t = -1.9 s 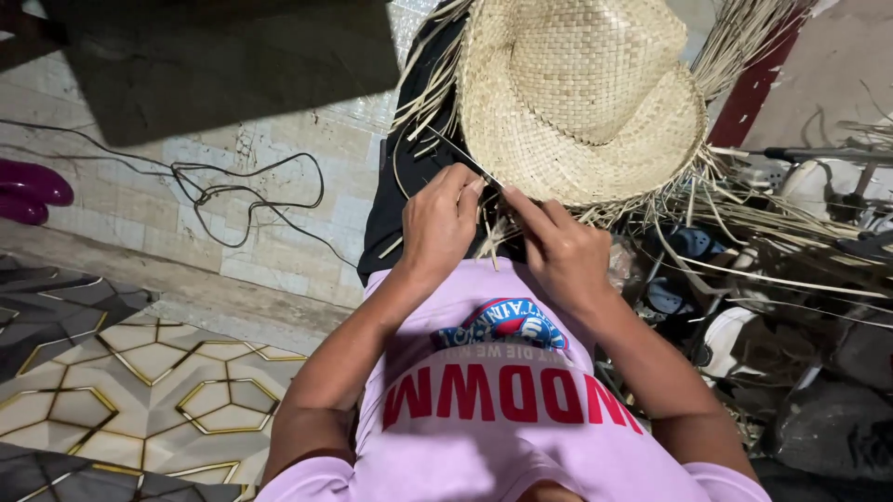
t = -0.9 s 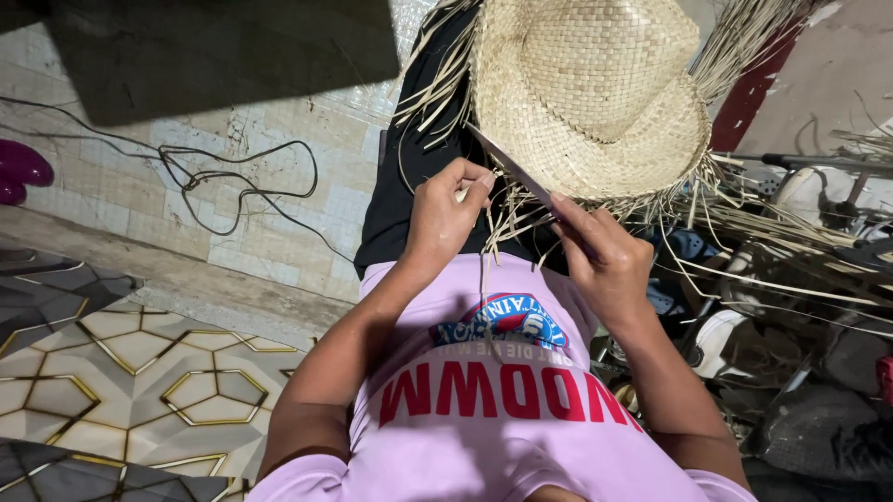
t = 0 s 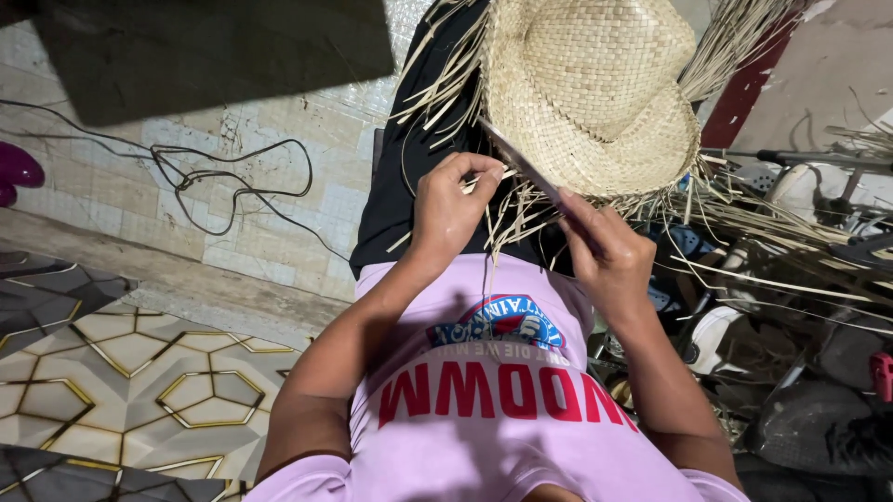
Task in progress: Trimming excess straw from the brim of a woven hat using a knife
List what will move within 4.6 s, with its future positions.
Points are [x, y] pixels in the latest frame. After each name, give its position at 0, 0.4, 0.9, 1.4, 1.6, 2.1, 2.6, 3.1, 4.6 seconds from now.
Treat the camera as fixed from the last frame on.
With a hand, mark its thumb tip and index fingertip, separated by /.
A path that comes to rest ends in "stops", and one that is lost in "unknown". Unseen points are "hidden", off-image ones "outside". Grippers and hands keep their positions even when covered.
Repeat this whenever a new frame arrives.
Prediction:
knife with purple handle: [540, 181] [534, 188] [555, 155] [618, 141] [606, 144] [544, 142] [517, 164] [526, 166] [519, 179]
bunch of straw trimmings: [474, 183] [482, 187] [486, 155] [514, 171] [523, 159] [479, 144] [481, 176] [485, 181] [484, 190]
left hand: [498, 177]/[501, 169] [496, 182]/[500, 182] [482, 162]/[495, 166] [535, 171]/[541, 153] [538, 160]/[539, 145] [487, 152]/[491, 152] [495, 169]/[501, 185] [503, 176]/[503, 193] [493, 188]/[485, 203]
right hand: [562, 217]/[562, 192] [568, 221]/[552, 201] [575, 203]/[578, 179] [610, 191]/[628, 195] [602, 192]/[623, 197] [553, 188]/[570, 183] [546, 207]/[555, 186] [555, 204]/[561, 186] [558, 211]/[540, 192]

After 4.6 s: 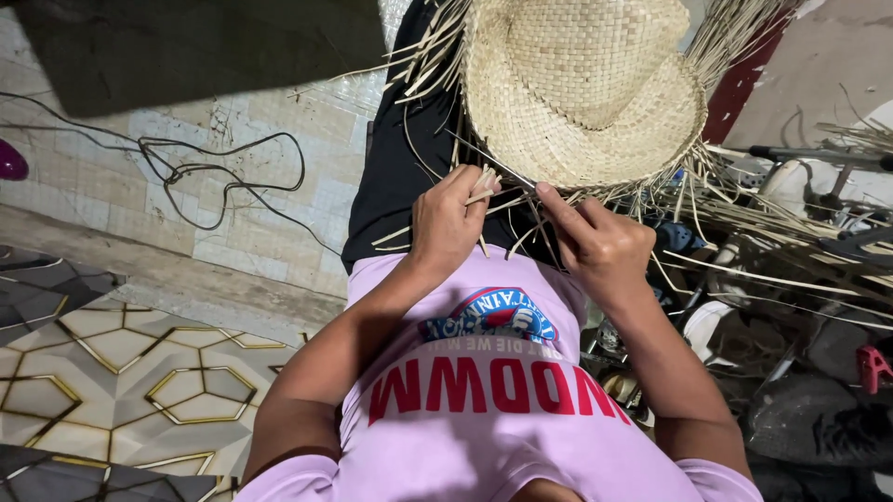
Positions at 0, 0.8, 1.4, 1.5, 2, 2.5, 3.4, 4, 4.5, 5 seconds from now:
woven straw hat: [582, 78] [589, 78] [583, 78] [583, 78] [587, 80] [588, 66] [616, 54] [614, 78] [605, 84] [594, 85]
knife with purple handle: [516, 176] [483, 166] [496, 158] [517, 162] [492, 171] [591, 176] [681, 91] [577, 90] [548, 111] [529, 115]
bunch of straw trimmings: [481, 187] [489, 201] [485, 196] [482, 194] [487, 204] [331, 129] hidden hidden hidden hidden
left hand: [490, 185]/[482, 199] [495, 199]/[496, 200] [487, 203]/[500, 199] [485, 200]/[496, 199] [491, 202]/[507, 197] [297, 72]/[322, 85] outside [512, 84]/[489, 104] [495, 116]/[480, 134] [481, 121]/[474, 150]
right hand: [556, 208]/[538, 188] [524, 206]/[506, 179] [538, 200]/[526, 178] [551, 203]/[544, 180] [529, 211]/[520, 193] [610, 194]/[608, 174] [647, 163]/[655, 152] [569, 170]/[584, 154] [545, 178]/[557, 164] [529, 181]/[539, 168]

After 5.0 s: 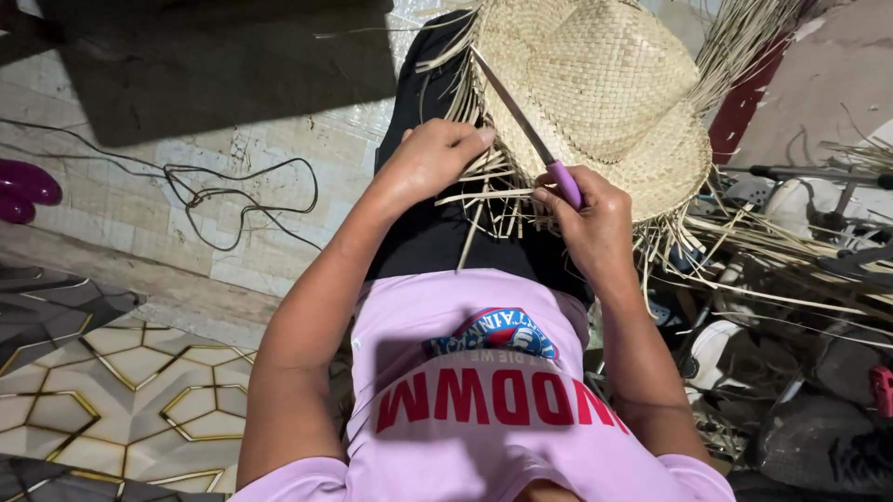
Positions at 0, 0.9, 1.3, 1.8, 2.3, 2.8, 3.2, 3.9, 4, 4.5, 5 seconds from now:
woven straw hat: [593, 103] [585, 92] [606, 84] [632, 104] [619, 108] [619, 114] [626, 119] stops
knife with purple handle: [530, 132] [522, 178] [617, 157] [614, 189] [540, 200] [532, 201] [526, 199] [516, 187] [518, 182] [541, 202] [536, 206]
left hand: [485, 138]/[478, 166] [475, 164]/[477, 174] [529, 114]/[523, 124] [522, 195]/[517, 204] [502, 193]/[500, 204] [505, 197]/[503, 212] [508, 199]/[504, 215] [519, 209]/[522, 215] [517, 208]/[519, 213] [515, 209]/[519, 221] [521, 215]/[526, 221]
right hand: [531, 196]/[541, 183] [529, 219]/[538, 181] [629, 194]/[631, 168] [617, 230]/[634, 210] [564, 247]/[559, 219] [560, 243]/[546, 219] [555, 242]/[541, 215] [552, 233]/[536, 204] [554, 230]/[540, 201] [573, 242]/[561, 220] [571, 243]/[554, 221]

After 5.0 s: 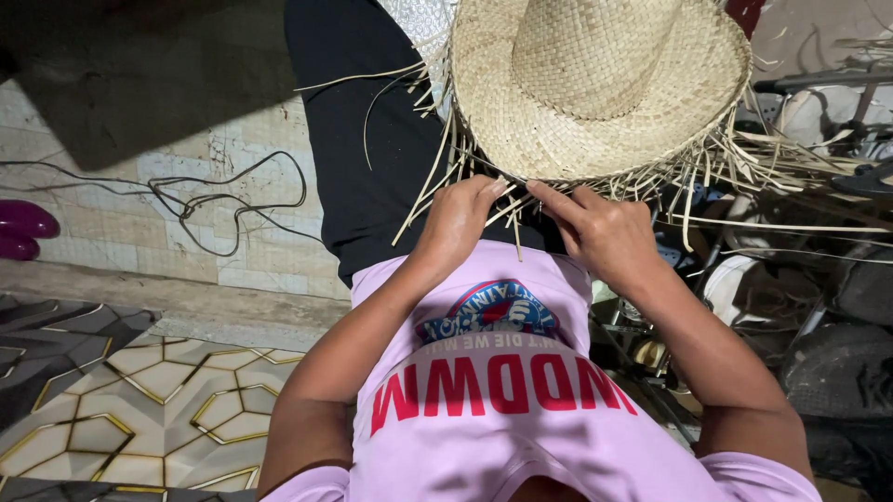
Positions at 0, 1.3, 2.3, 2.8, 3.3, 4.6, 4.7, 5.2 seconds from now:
woven straw hat: [597, 67] [601, 63] [589, 36] [579, 72] [584, 80] [587, 64] stops
knife with purple handle: [509, 177] [545, 171] [517, 191] [692, 157] [686, 152] [579, 140] [579, 139] [586, 150]
bunch of straw trimmings: [498, 197] [504, 184] [508, 155] [301, 44] hidden hidden hidden hidden
left hand: [496, 188]/[503, 194] [497, 183]/[506, 182] [507, 156]/[517, 162] [291, 23]/[287, 1] outside [482, 111]/[484, 116] [481, 111]/[482, 127] [503, 146]/[498, 158]
right hand: [551, 210]/[530, 190] [581, 206]/[565, 184] [554, 216]/[538, 199] [668, 173]/[678, 145] [660, 175]/[670, 155] [613, 180]/[607, 166] [610, 180]/[606, 167] [603, 178]/[602, 164]

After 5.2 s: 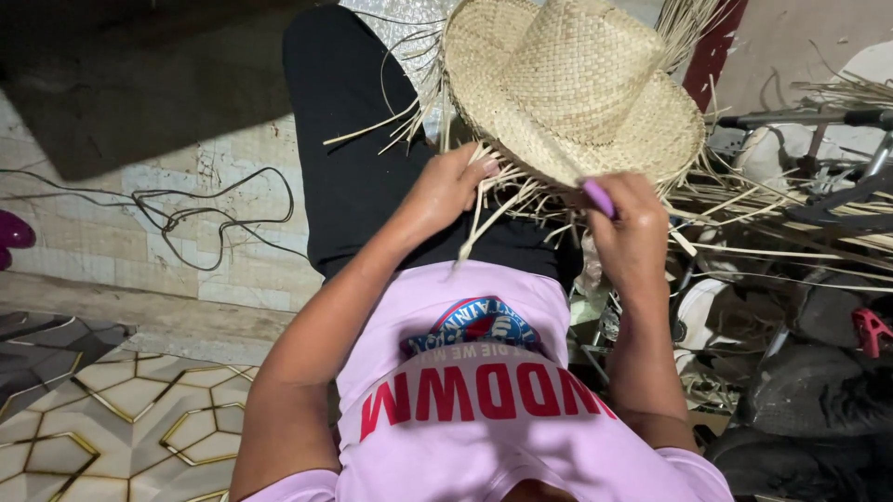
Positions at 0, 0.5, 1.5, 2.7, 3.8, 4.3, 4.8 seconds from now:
knife with purple handle: [572, 170] [508, 166] [481, 174] [512, 167] [502, 183] [515, 183] [506, 186]
bunch of straw trimmings: hidden [476, 186] [480, 198] [480, 188] [499, 200] [495, 193] [500, 199]
left hand: [494, 164]/[489, 175] [472, 174]/[477, 181] [475, 189]/[478, 196] [474, 184]/[482, 189] [500, 193]/[504, 202] stops
right hand: [588, 197]/[587, 184] [529, 208]/[527, 174] [518, 206]/[501, 183] [545, 200]/[536, 176] [541, 210]/[523, 192] [553, 213]/[539, 197] [543, 212]/[527, 197]

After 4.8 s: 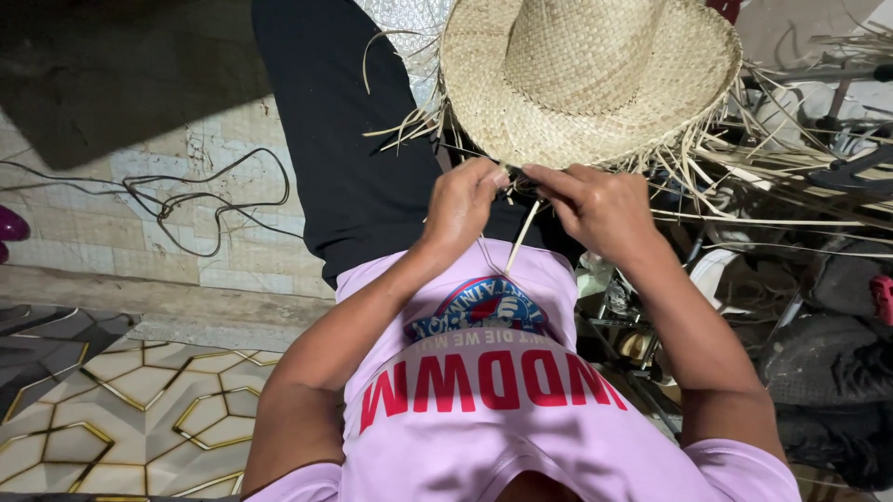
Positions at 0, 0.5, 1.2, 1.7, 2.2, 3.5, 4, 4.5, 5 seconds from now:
woven straw hat: [589, 61] [589, 61] [591, 58] [568, 70] [587, 52] [600, 45] [584, 62] [587, 50] [554, 66]
knife with purple handle: [508, 167] [524, 180] [853, 108] [672, 104] [684, 101] [814, 65] [645, 149] [460, 73] [419, 106]
bunch of straw trimmings: [502, 181] [516, 175] [246, 126] [175, 6] hidden hidden hidden hidden hidden
left hand: [503, 175]/[507, 185] [518, 179]/[527, 184] [236, 107]/[229, 79] outside outside [440, 65]/[423, 88] [428, 125]/[434, 116] [402, 104]/[409, 95] [394, 107]/[400, 97]
right hand: [548, 192]/[531, 177] [551, 203]/[537, 190] [810, 126]/[814, 99] [661, 147]/[669, 137] [651, 110]/[665, 103] [760, 117]/[779, 83] [650, 196]/[651, 164] [547, 118]/[537, 108] [493, 130]/[490, 129]

